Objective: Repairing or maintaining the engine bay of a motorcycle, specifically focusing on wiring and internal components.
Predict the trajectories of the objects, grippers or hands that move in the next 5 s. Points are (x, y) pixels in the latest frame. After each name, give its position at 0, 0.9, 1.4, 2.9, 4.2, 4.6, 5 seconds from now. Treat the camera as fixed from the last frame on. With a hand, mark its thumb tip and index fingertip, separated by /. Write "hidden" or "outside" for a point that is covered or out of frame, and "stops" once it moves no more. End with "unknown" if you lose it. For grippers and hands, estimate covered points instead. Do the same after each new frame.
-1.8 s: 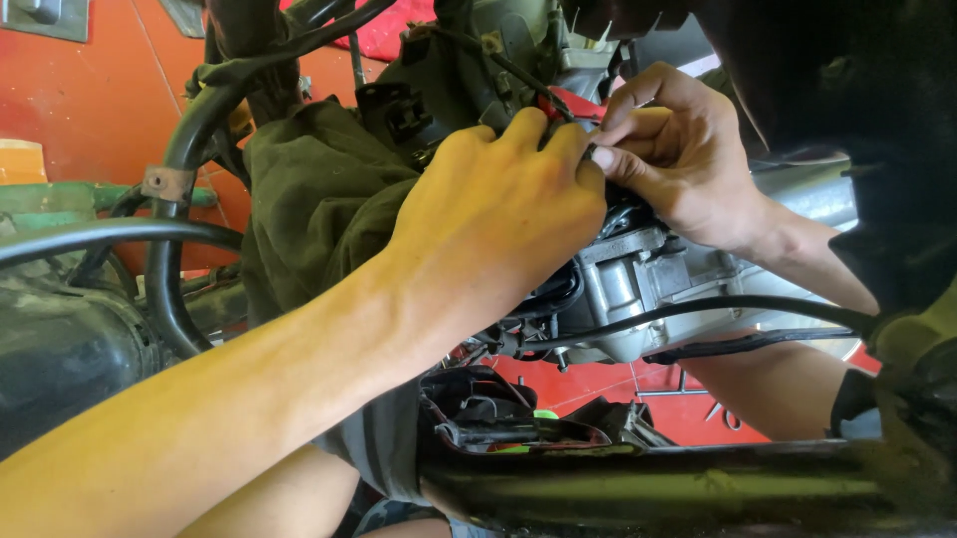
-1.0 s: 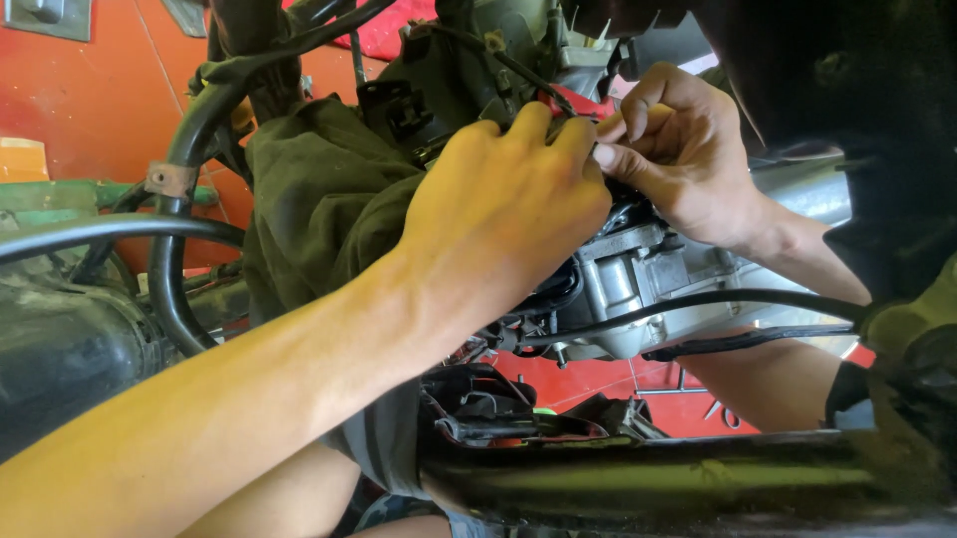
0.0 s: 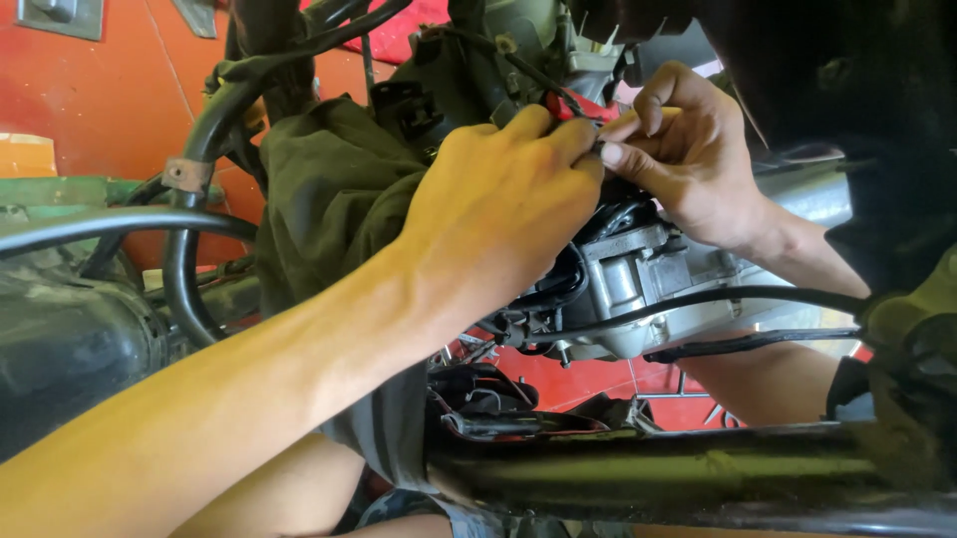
left hand: (554, 185)/(562, 174) (544, 176)/(550, 164) (551, 188)/(551, 163) (546, 171)/(549, 163) (558, 162)/(574, 133) (556, 179)/(577, 135) (560, 186)/(581, 132)
right hand: (610, 157)/(649, 130) (613, 156)/(659, 122) (610, 154)/(656, 124) (616, 156)/(656, 128) (607, 189)/(592, 162) (615, 188)/(584, 158) (608, 199)/(583, 166)

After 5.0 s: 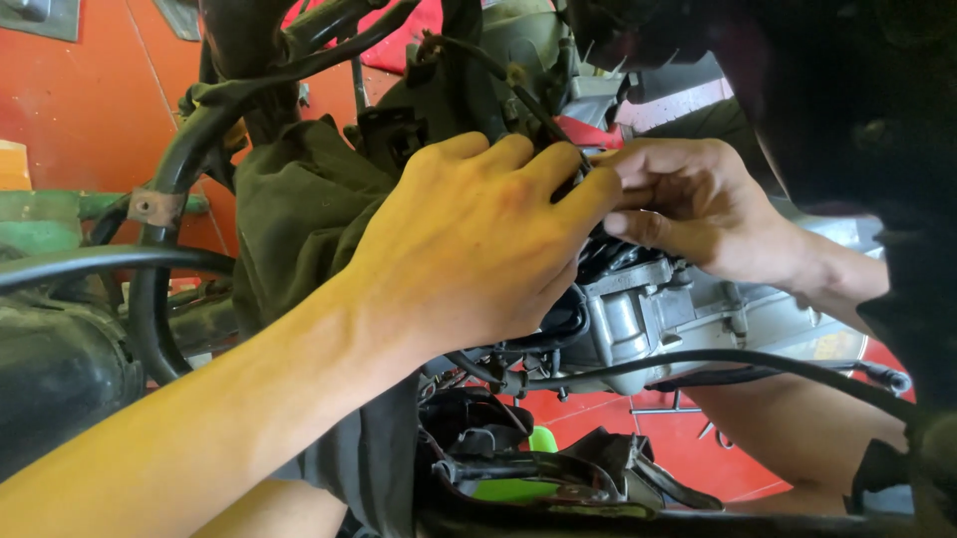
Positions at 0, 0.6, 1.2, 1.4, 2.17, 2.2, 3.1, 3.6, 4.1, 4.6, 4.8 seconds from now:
left hand: (566, 224)/(590, 169) (553, 224)/(551, 217) (556, 223)/(550, 210) (555, 223)/(546, 213) (574, 220)/(561, 198) (576, 220)/(566, 196) (578, 211)/(560, 193) (580, 220)/(560, 198) (578, 231)/(561, 209) (580, 219)/(575, 200) (585, 209)/(566, 187)
right hand: (615, 233)/(590, 197) (617, 233)/(593, 199) (604, 256)/(596, 203) (605, 252)/(601, 207) (614, 240)/(608, 201) (617, 235)/(609, 199) (612, 237)/(612, 203) (612, 233)/(605, 195) (612, 237)/(601, 196) (614, 230)/(604, 186) (612, 230)/(590, 192)

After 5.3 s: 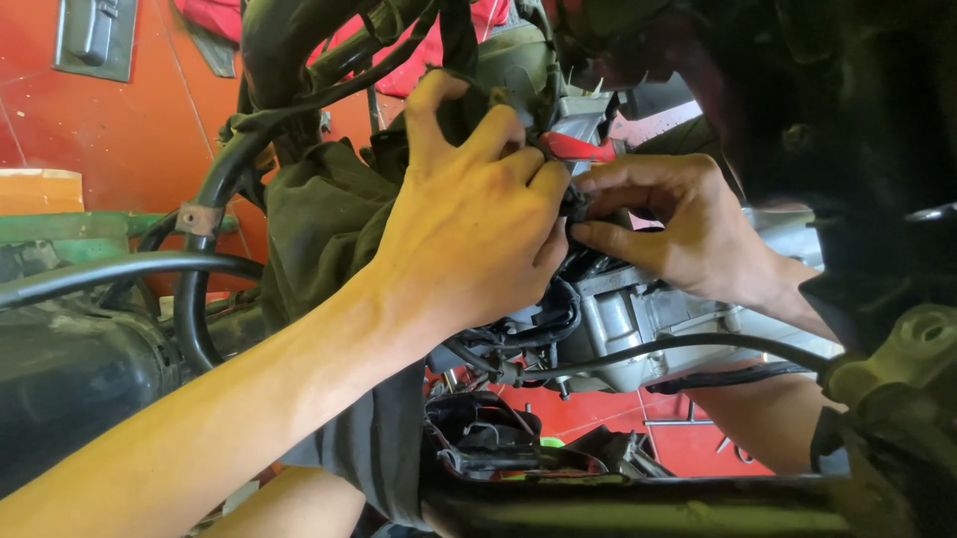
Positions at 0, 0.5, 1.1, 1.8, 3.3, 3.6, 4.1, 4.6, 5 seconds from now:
thin black cable with clip: (508, 102) (502, 113) (499, 125) (511, 116) (505, 120) (508, 116) (510, 122) (516, 128) (521, 127)
left hand: (557, 210)/(541, 184) (542, 223)/(535, 203) (547, 215)/(541, 209) (552, 199)/(546, 206) (565, 209)/(555, 194) (564, 210)/(559, 184) (554, 219)/(539, 203) (553, 223)/(547, 223) (558, 228)/(554, 222)
right hand: (591, 245)/(573, 194) (593, 239)/(569, 189) (588, 251)/(569, 204) (593, 241)/(577, 198) (596, 237)/(572, 197) (596, 238)/(577, 193) (600, 224)/(589, 198) (600, 219)/(585, 189) (606, 218)/(586, 188)

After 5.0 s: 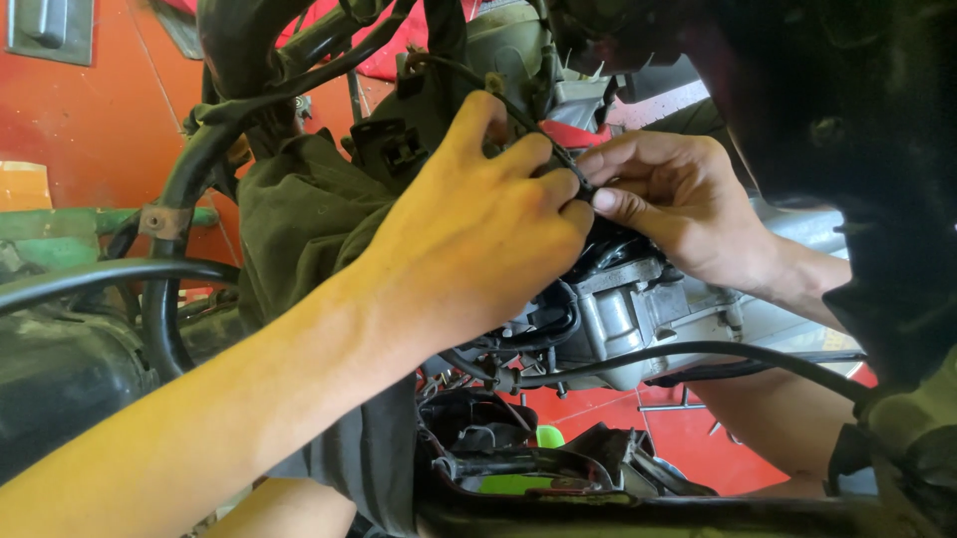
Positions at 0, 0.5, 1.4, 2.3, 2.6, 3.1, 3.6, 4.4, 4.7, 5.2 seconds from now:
thin black cable with clip: (514, 109) (511, 104) (518, 101) (545, 104) (541, 99) (546, 95) (537, 96) (425, 76) (436, 78) (499, 89)
left hand: (555, 218)/(551, 211) (551, 179)/(547, 190) (551, 180)/(560, 158) (566, 205)/(554, 219) (559, 210)/(548, 227) (571, 204)/(562, 214) (563, 222)/(566, 201) (537, 189)/(541, 181) (534, 185)/(551, 168) (582, 197)/(566, 229)
right hand: (603, 206)/(583, 175) (603, 200)/(584, 182) (597, 228)/(590, 183) (616, 213)/(597, 161) (610, 209)/(591, 160) (614, 204)/(601, 171) (626, 221)/(610, 172) (626, 237)/(566, 162) (618, 225)/(596, 204) (635, 224)/(614, 211)

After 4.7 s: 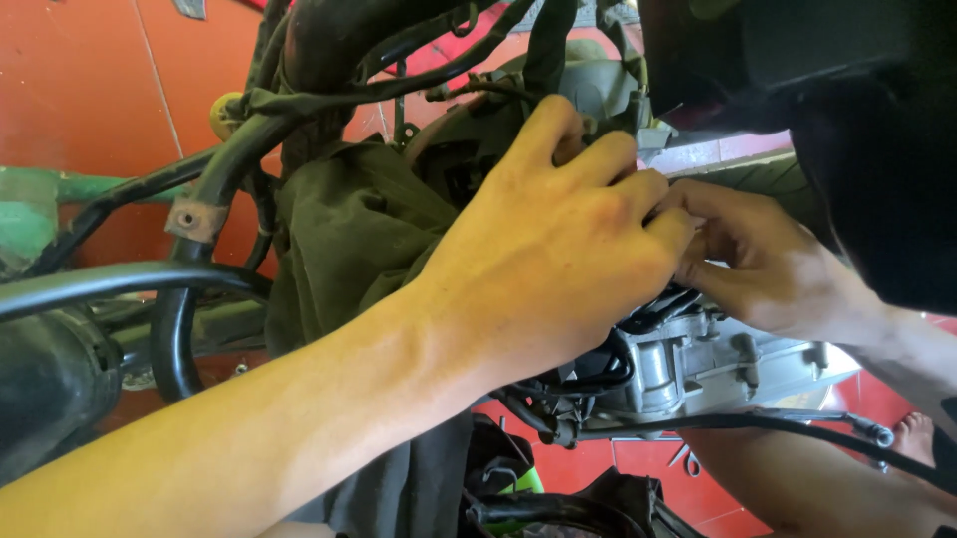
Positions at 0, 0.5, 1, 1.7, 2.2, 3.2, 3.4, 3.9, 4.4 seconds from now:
thin black cable with clip: (523, 96) (583, 117) (601, 103) (612, 99) stops
left hand: (633, 226)/(657, 212) (672, 243)/(650, 273) (656, 258)/(634, 290) (647, 252)/(631, 287) (635, 256)/(620, 280) (634, 259)/(613, 276) (635, 256)/(612, 281) (637, 259)/(621, 284) (635, 264)/(618, 285)
right hand: (671, 269)/(653, 245) (691, 271)/(672, 255) (686, 266)/(670, 245) (685, 266)/(671, 237) (679, 263)/(663, 236) (677, 259)/(652, 220) (674, 257)/(660, 222) stops

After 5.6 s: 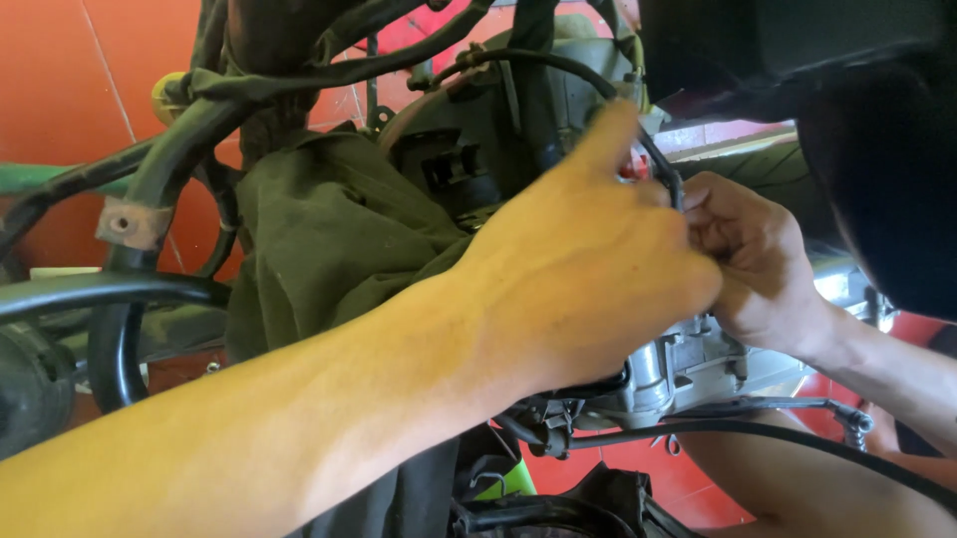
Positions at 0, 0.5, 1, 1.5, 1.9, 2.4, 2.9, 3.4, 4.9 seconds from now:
left hand: (644, 260)/(626, 292) (631, 265)/(621, 287) (629, 266)/(641, 281) (628, 272)/(630, 295) (634, 263)/(633, 286) (622, 259)/(622, 279) (649, 269)/(622, 297) (659, 252)/(637, 278) (666, 255)/(648, 284)
right hand: (662, 272)/(656, 229) (678, 268)/(666, 234) (680, 271)/(664, 242) (675, 268)/(674, 242) (676, 266)/(670, 235) (684, 268)/(670, 234) (668, 260)/(655, 234) (671, 276)/(663, 240) (670, 274)/(669, 235)

